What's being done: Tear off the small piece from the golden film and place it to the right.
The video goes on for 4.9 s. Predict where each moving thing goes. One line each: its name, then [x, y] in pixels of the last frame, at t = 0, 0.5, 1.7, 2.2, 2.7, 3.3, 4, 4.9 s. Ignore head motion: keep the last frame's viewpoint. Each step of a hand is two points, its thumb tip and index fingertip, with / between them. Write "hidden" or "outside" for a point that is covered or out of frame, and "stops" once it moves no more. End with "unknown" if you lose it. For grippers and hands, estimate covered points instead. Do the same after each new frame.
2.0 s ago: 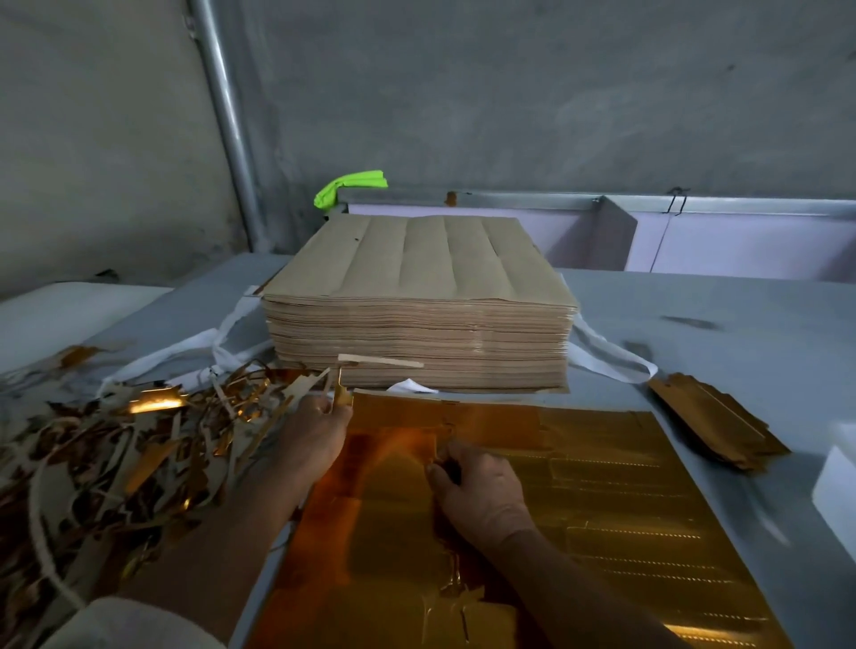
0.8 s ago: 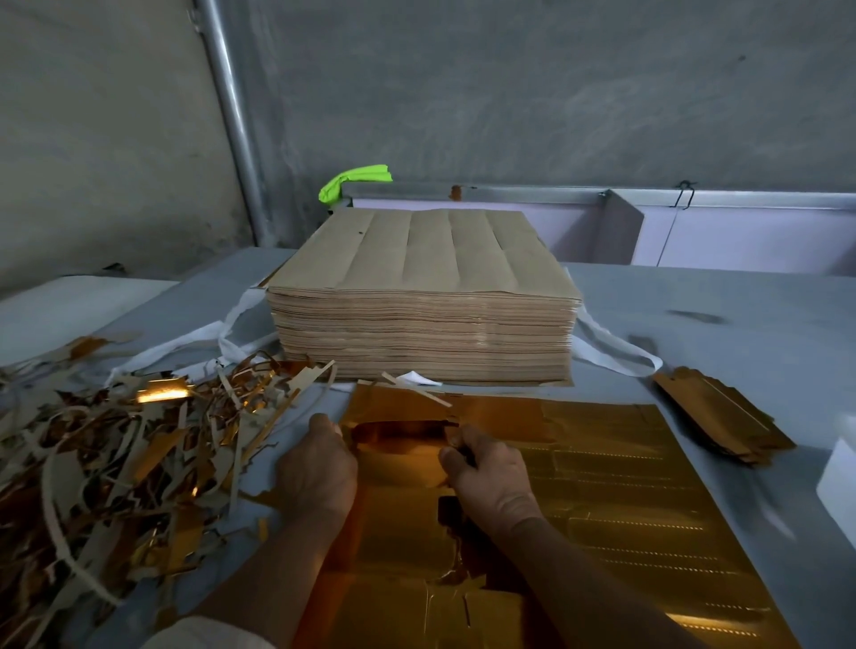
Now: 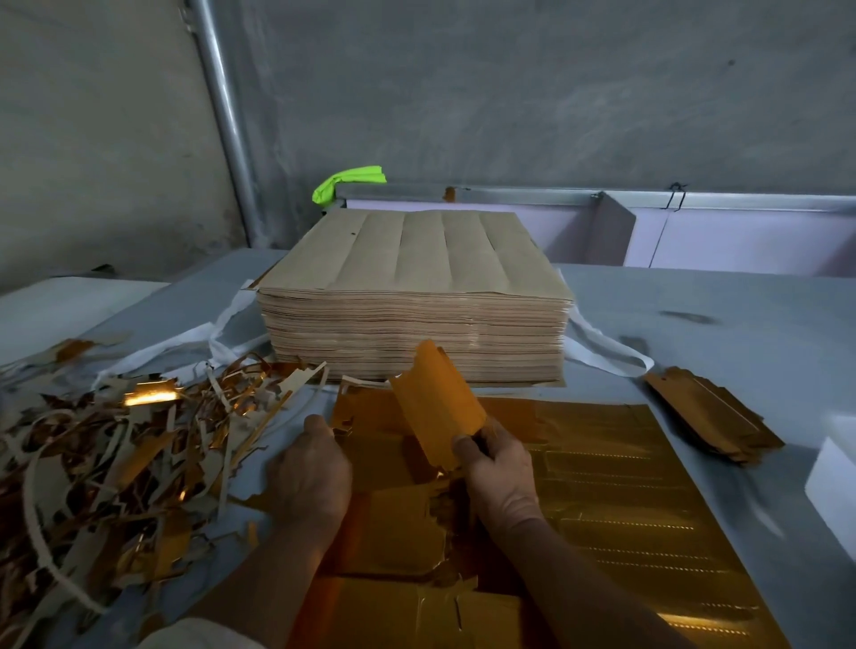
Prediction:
small gold die-cut piece: [439, 404] [458, 385] [458, 385] [449, 389] [420, 390] [395, 392] [406, 395] [433, 402]
left hand: [326, 429]/[328, 437] [321, 431]/[329, 441] [326, 416]/[318, 425] [444, 409]/[445, 424] [420, 421]/[428, 435] [399, 412]/[411, 424] [404, 415]/[416, 421] [431, 427]/[433, 437]
right hand: [453, 426]/[455, 426] [462, 418]/[459, 422] [471, 417]/[465, 436] [466, 420]/[462, 443] [431, 448]/[436, 475] [461, 435]/[458, 431] [487, 414]/[468, 425] [471, 413]/[464, 414]

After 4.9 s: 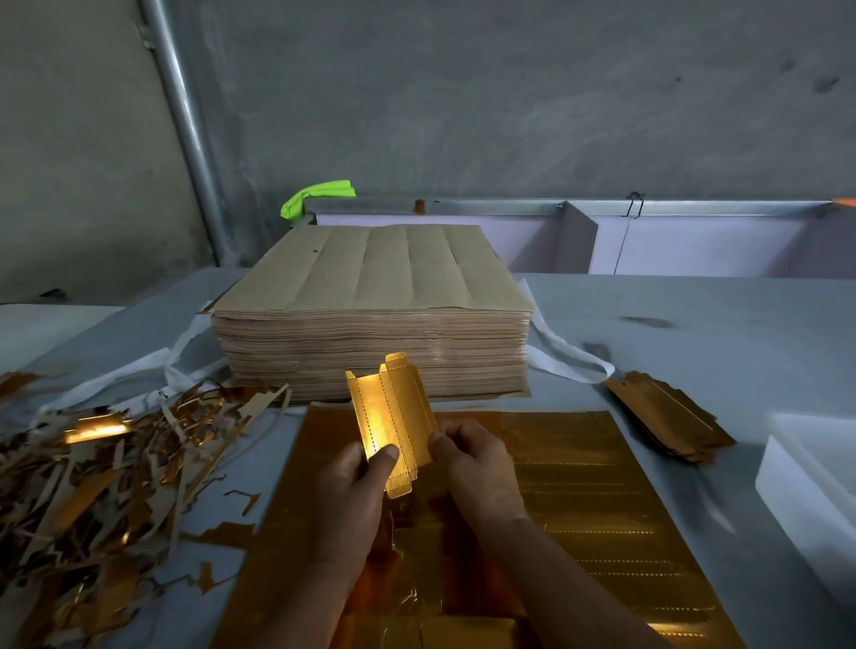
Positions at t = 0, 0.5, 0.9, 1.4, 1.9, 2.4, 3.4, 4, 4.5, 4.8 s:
small gold die-cut piece: [393, 422] [527, 391] [646, 391] [650, 409] [666, 416] stops
small gold die-cut piece: hidden hidden hidden hidden hidden [329, 553] [326, 557] [335, 567] [370, 564] [379, 516]
small gold film offcut: hidden hidden hidden hidden hidden hidden [255, 472] [268, 469] [271, 478] [291, 483]
left hand: [393, 447]/[397, 457] [393, 450]/[403, 463] [394, 457]/[404, 464] [391, 454]/[404, 459] [259, 450]/[266, 447] [254, 479]/[260, 494] [237, 480]/[248, 491] [246, 472]/[252, 482] [255, 477]/[256, 486] [270, 477]/[272, 487]
right hand: [434, 430]/[427, 432] [574, 409]/[558, 400] [691, 414]/[671, 400] [676, 412]/[689, 395] [396, 493]/[400, 454] [362, 541]/[371, 510] [402, 483]/[403, 477] [356, 540]/[385, 559] [398, 522]/[425, 539] [411, 489]/[414, 503]

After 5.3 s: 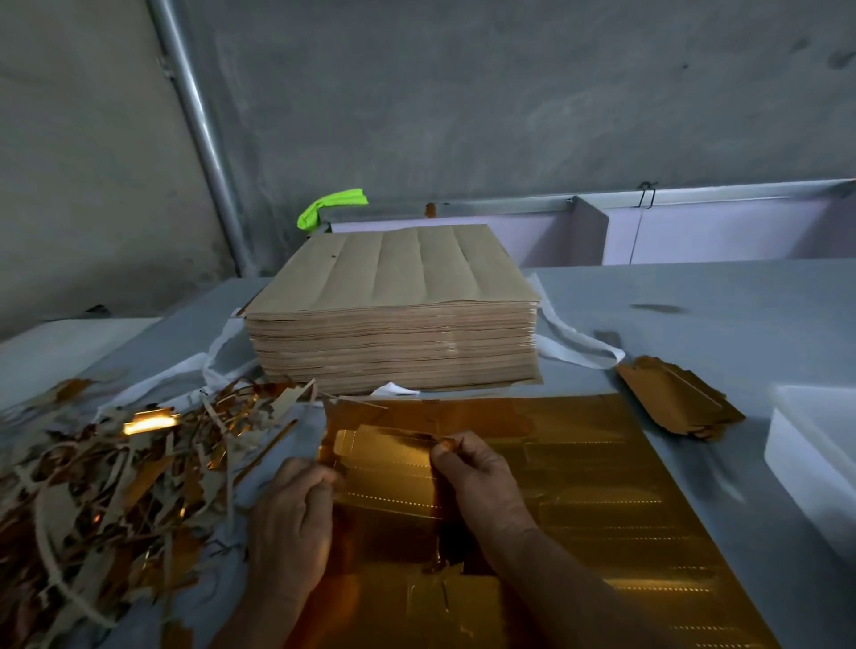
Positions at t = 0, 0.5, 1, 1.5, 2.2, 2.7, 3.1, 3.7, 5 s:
small gold die-cut piece: [391, 472] [386, 482] [362, 462] [364, 464] [586, 362] [678, 392] [676, 387] [680, 400] [680, 400]
small gold die-cut piece: hidden hidden hidden hidden hidden hidden hidden [336, 628] [372, 580]
small gold film offcut: [316, 456] [308, 448] [284, 450] [284, 450] [283, 451] [282, 453] [284, 448] outside outside
left hand: [319, 473]/[341, 490] [329, 464]/[330, 490] [295, 455]/[308, 474] [296, 454]/[308, 472] [316, 458]/[320, 474] [323, 453]/[328, 474] [320, 458]/[321, 474] [267, 437]/[280, 441] [283, 483]/[330, 559]
right hand: [435, 443]/[429, 457] [414, 453]/[415, 468] [432, 455]/[436, 470] [406, 452]/[409, 468] [615, 400]/[605, 414] [702, 411]/[682, 419] [665, 404]/[650, 395] [357, 556]/[372, 552] [408, 540]/[405, 563]

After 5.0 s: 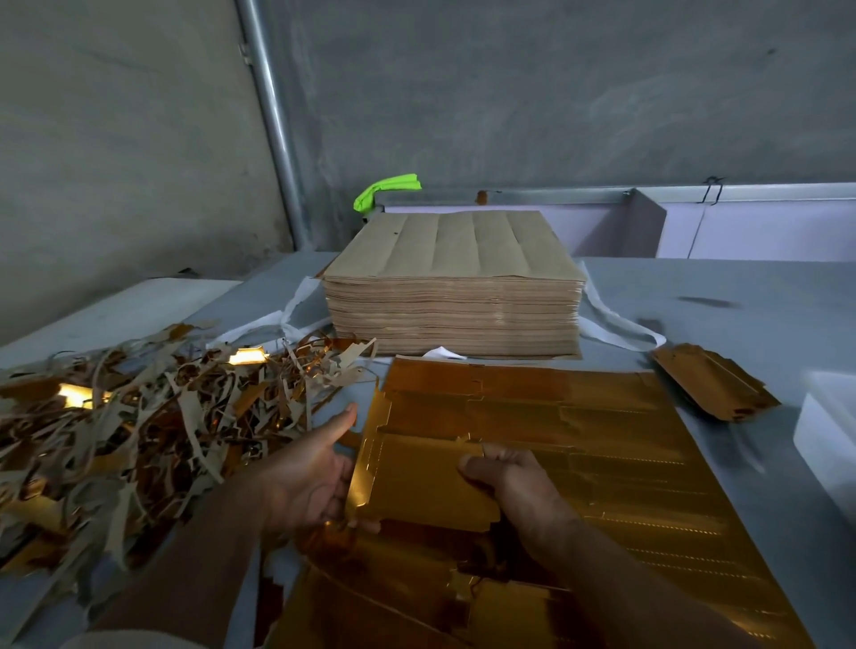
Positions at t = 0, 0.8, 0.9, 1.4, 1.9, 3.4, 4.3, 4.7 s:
small gold die-cut piece: [428, 482] [438, 441] [438, 438] [482, 403] [519, 439] [534, 427] [563, 422] [620, 371]
small gold die-cut piece: [381, 575] [398, 528] [399, 520] [422, 498] [442, 521] [459, 508] stops
gold film waste strip: [366, 455] [386, 405] [386, 403] [414, 377] [469, 386] [484, 392] [462, 411] [463, 407]
left hand: [360, 404]/[389, 473] [379, 424]/[385, 431] [376, 413]/[386, 433] [432, 402]/[426, 426] [468, 409]/[460, 421] [478, 382]/[486, 405] [460, 390]/[471, 404] [463, 390]/[475, 404]
right hand: [457, 459]/[452, 479] [479, 429]/[475, 433] [482, 422]/[477, 431] [525, 403]/[526, 411] [544, 420]/[535, 430] [558, 401]/[553, 418] [592, 402]/[586, 417] [651, 385]/[642, 396]

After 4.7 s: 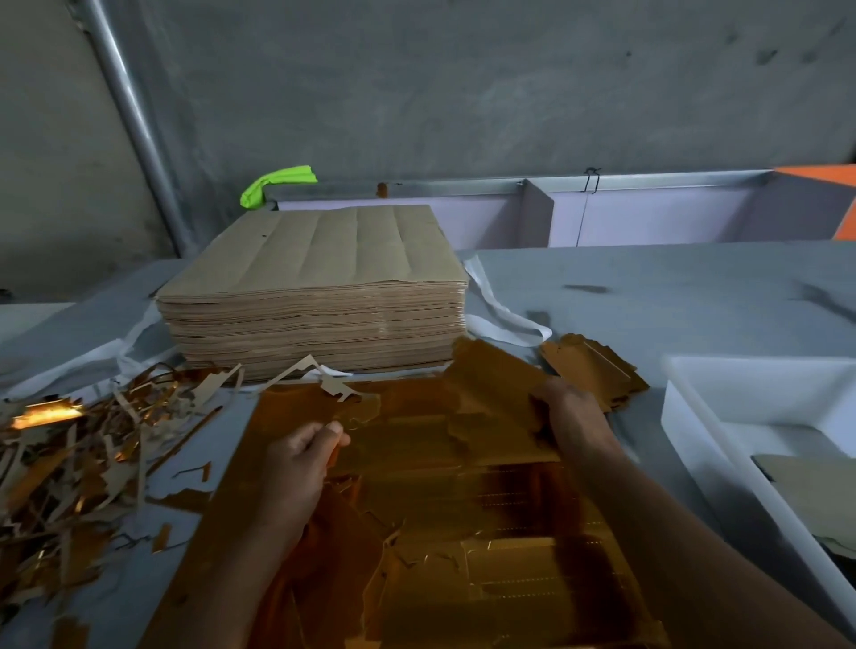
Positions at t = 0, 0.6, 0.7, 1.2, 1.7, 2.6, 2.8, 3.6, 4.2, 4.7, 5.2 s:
small gold die-cut piece: [499, 381] [590, 367] [590, 367] [596, 373] [596, 373] [596, 373] [596, 373] [596, 373] [596, 373] hidden hidden
small gold die-cut piece: [334, 562] [333, 560] [332, 561] [350, 564] [395, 459] [422, 455] [432, 455] [548, 384] [531, 362] [593, 366] [593, 372]
gold film waste strip: [337, 442] [342, 441] [341, 442] [344, 441] [332, 437] [361, 419] [367, 420] [377, 411] stops
left hand: [336, 422]/[350, 436] [338, 426]/[352, 439] [339, 424]/[354, 436] [340, 422]/[353, 439] [319, 390]/[350, 436] [347, 418]/[360, 446] stops
right hand: [531, 390]/[524, 402] [603, 383]/[598, 383] [605, 370]/[603, 390] [414, 415]/[420, 449] [431, 472]/[433, 482] [458, 455]/[460, 484] [465, 449]/[468, 475] [524, 415]/[501, 429] [541, 396]/[533, 398] [611, 378]/[606, 393] [420, 446]/[439, 428]

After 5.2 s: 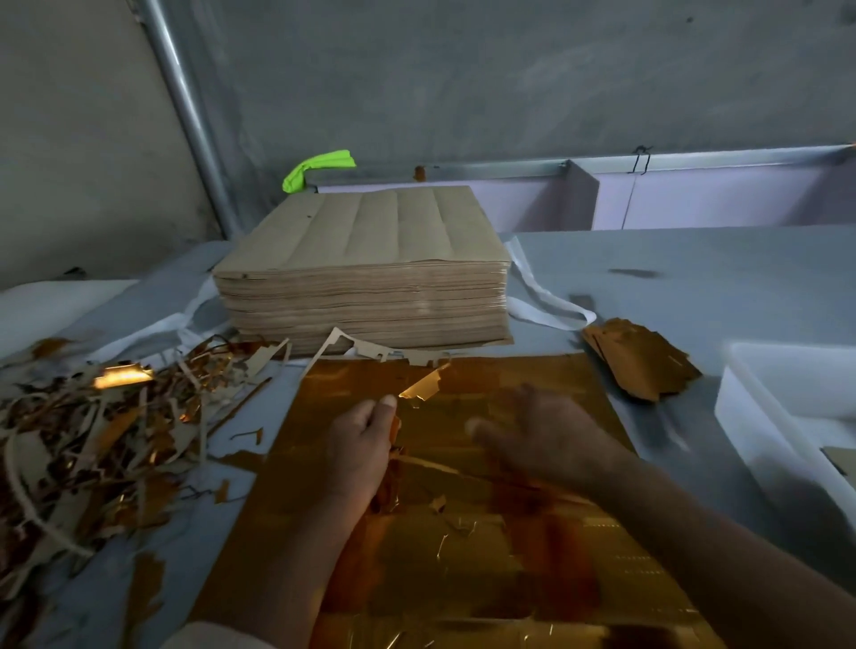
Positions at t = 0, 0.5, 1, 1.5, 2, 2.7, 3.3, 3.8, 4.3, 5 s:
gold film waste strip: [421, 385] [384, 441] [389, 441] [403, 424] [392, 394] [303, 398] [232, 418] hidden hidden hidden
left hand: [386, 394]/[396, 422] [328, 383]/[350, 402] [316, 439]/[331, 430] [352, 433]/[362, 387] [380, 379]/[397, 387] [188, 354]/[159, 375] [374, 384]/[371, 335] [290, 403]/[253, 385] [394, 379]/[381, 347] [400, 368]/[401, 346]
right hand: [462, 420]/[481, 405] [401, 495]/[401, 480] [413, 509]/[391, 482] [436, 421]/[414, 413] [430, 403]/[428, 394] [402, 439]/[410, 427] [368, 450]/[381, 405] [367, 450]/[382, 407] [368, 449]/[383, 401] [371, 447]/[381, 400]

